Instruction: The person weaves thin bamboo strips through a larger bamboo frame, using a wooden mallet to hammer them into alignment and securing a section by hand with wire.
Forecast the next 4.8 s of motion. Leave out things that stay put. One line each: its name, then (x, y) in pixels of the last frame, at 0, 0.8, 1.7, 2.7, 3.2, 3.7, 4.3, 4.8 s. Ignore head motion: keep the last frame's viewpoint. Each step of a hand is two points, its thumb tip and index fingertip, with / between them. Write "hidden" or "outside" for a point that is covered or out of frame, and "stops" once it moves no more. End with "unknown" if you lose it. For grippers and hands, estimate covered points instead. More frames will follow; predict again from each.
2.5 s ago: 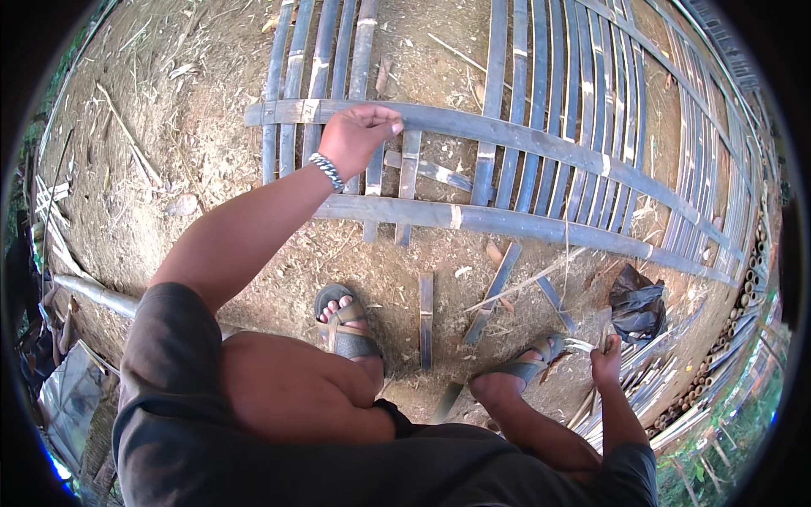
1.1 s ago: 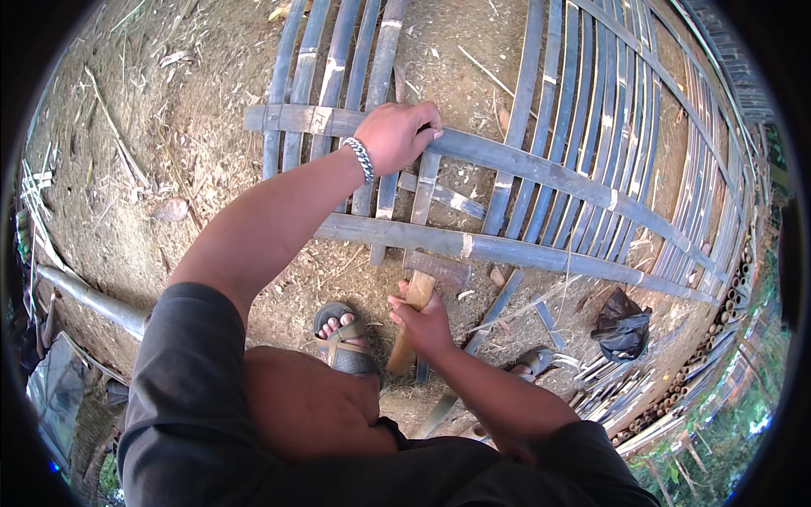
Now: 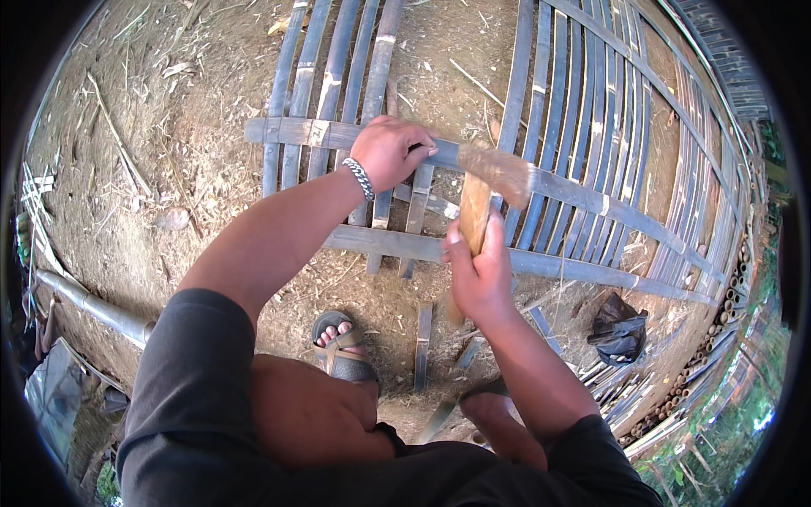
wooden-handled hammer: (475, 209) (458, 185) (490, 187) (494, 192) (466, 167) (512, 164) (465, 173) (509, 177)
left hand: (429, 149)/(426, 148) (430, 150)/(425, 148) (427, 150)/(422, 147) (388, 105)/(376, 69) (386, 109)/(382, 71) stops
right hand: (452, 233)/(467, 206) (464, 213)/(481, 180) (461, 211)/(476, 184) (484, 226)/(498, 189) (477, 205)/(483, 170) (490, 198)/(499, 162) (476, 205)/(479, 181) (487, 204)/(493, 168)

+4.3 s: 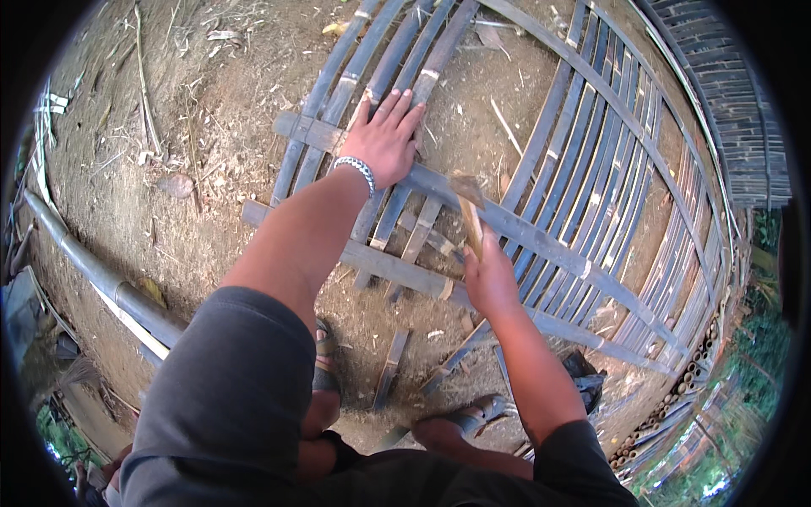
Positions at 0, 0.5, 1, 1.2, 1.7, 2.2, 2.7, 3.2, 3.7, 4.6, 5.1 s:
wooden-handled hammer: (471, 218) (510, 231) (472, 219) (519, 232) (466, 219) (496, 203) (487, 224) (481, 203) (484, 265) (457, 240) (498, 231)
right hand: (475, 249)/(481, 228) (484, 251)/(497, 219) (478, 247)/(490, 224) (484, 243)/(492, 222) (473, 243)/(486, 217) (483, 233)/(496, 213) (484, 247)/(494, 222) (477, 238)/(486, 223) (465, 271)/(468, 271) (448, 271)/(459, 257) (482, 248)/(495, 220)

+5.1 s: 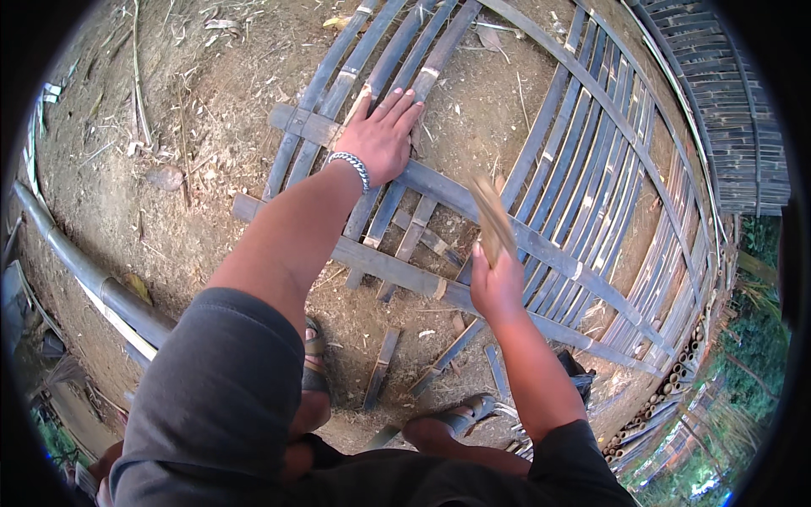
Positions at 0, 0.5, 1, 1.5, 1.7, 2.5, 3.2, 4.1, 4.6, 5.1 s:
wooden-handled hammer: (492, 228) (493, 267) (477, 226) (469, 236) (469, 240) (523, 252) (534, 250) (515, 225) (475, 268) (470, 268)
right hand: (476, 245)/(488, 217) (488, 270)/(497, 242) (507, 225)/(492, 209) (500, 222)/(488, 213) (497, 229)/(484, 222) (481, 250)/(496, 236) (480, 247)/(495, 227) (495, 248)/(504, 246) (457, 294)/(464, 285) (454, 294)/(466, 284)

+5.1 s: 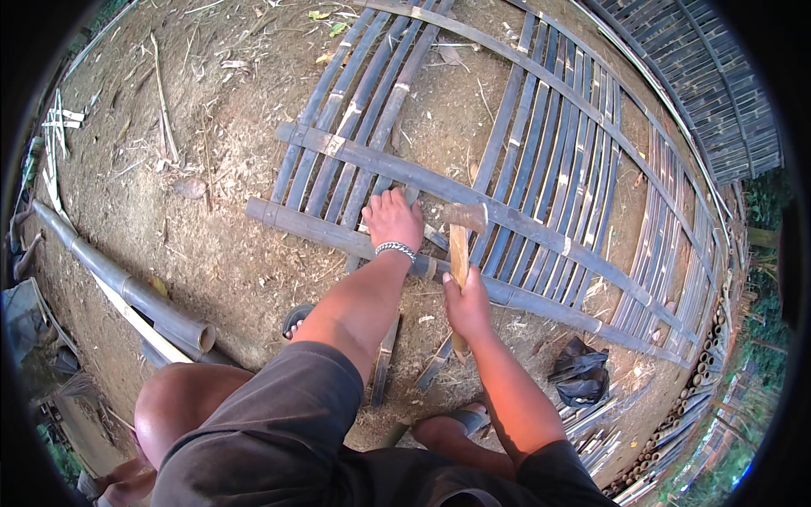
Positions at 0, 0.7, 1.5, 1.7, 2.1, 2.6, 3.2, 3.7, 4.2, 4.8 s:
wooden-handled hammer: (459, 253) (461, 179) (434, 188) (454, 198) (477, 221) (467, 267) (476, 298) (446, 346) (421, 238) (413, 232)
bamboo slat frame: (532, 166) (532, 166) (532, 166) (532, 166) (532, 166) (532, 166) (532, 160) (542, 156) (553, 162) (551, 158)
left hand: (416, 205)/(398, 194) (417, 207)/(403, 198) (417, 208)/(404, 197) (419, 207)/(406, 197) (414, 208)/(402, 195) (375, 264)/(350, 264) (385, 245)/(379, 255) (383, 237)/(382, 247) stops
right hand: (446, 277)/(458, 270) (453, 213)/(464, 202) (438, 223)/(450, 210) (449, 223)/(462, 214) (464, 249)/(476, 245) (449, 290)/(458, 289) (467, 324)/(477, 315) (447, 372)/(455, 362) (424, 244)/(412, 246) (417, 252)/(403, 258)

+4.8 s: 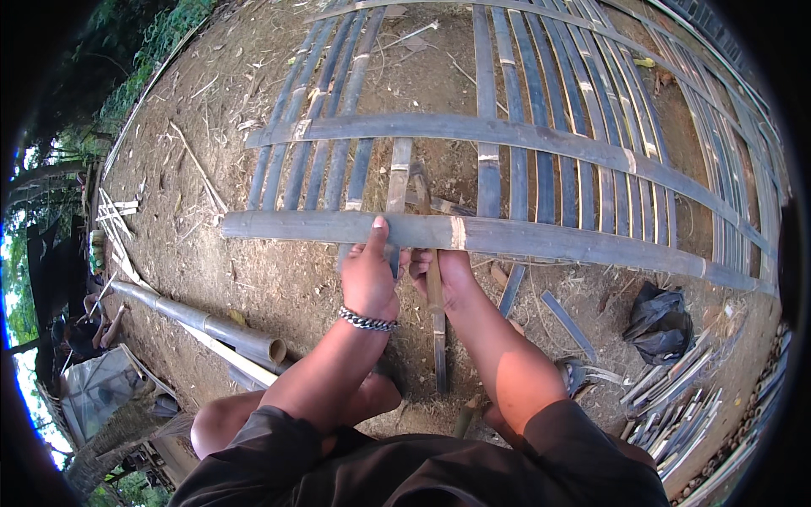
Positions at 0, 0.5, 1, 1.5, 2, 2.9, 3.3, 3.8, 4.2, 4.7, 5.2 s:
wooden-handled hammer: (424, 209) (432, 210) (426, 205) (424, 202) (424, 248) (426, 247) (428, 255) (460, 303) (457, 310) (470, 311) (470, 311)
bamboo slat frame: (539, 91) (540, 86) (543, 86) (539, 82) (544, 77) (538, 72) (537, 80) (527, 103) (527, 116) (523, 114) (528, 102)
left hand: (377, 218)/(386, 228) (379, 214)/(385, 223) (377, 212)/(384, 220) (375, 212)/(380, 219) (369, 205)/(376, 216) (376, 214)/(385, 225) (387, 219)/(395, 234) (401, 228)/(409, 244) (413, 240)/(419, 252) (419, 256)/(413, 254) (431, 260)/(418, 259)
right hand: (434, 226)/(421, 236) (439, 231)/(422, 235) (433, 226)/(415, 232) (435, 224)/(416, 229) (426, 223)/(409, 232) (422, 221)/(403, 230) (429, 236)/(410, 247) (479, 340)/(478, 306) (483, 337)/(468, 305) (480, 298)/(472, 261) (498, 251)/(477, 225)

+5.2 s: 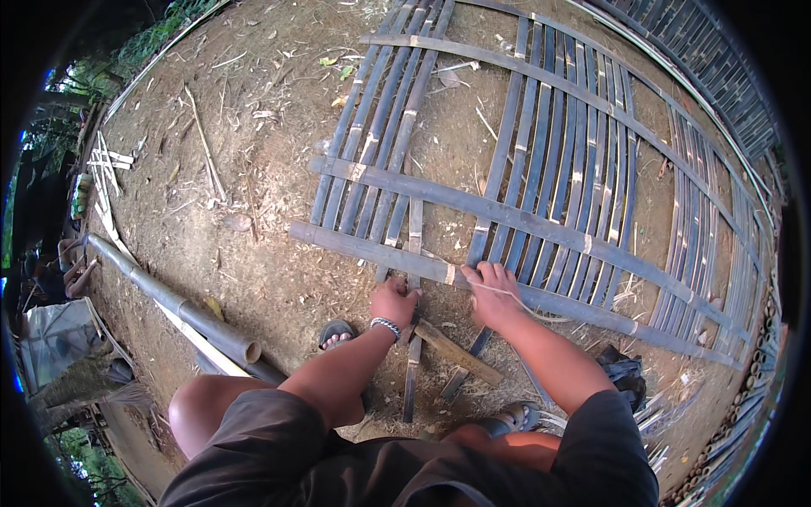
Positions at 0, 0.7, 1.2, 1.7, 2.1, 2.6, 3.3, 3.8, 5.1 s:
bamboo slat frame: (539, 165) (544, 163) (549, 161) (544, 128) (472, 87) (590, 2) hidden outside (699, 248)
left hand: (415, 292)/(403, 288) (405, 289)/(395, 277) (398, 277)/(386, 268) (329, 249)/(361, 206) (188, 182)/(333, 98) unknown
right hand: (480, 297)/(466, 269) (475, 289)/(466, 265) (466, 290)/(466, 261) (506, 284)/(508, 246) (575, 233)/(569, 176) (657, 146)/(628, 80) (696, 70)/(672, 35) (676, 110)/(647, 33) (534, 359)/(526, 340)

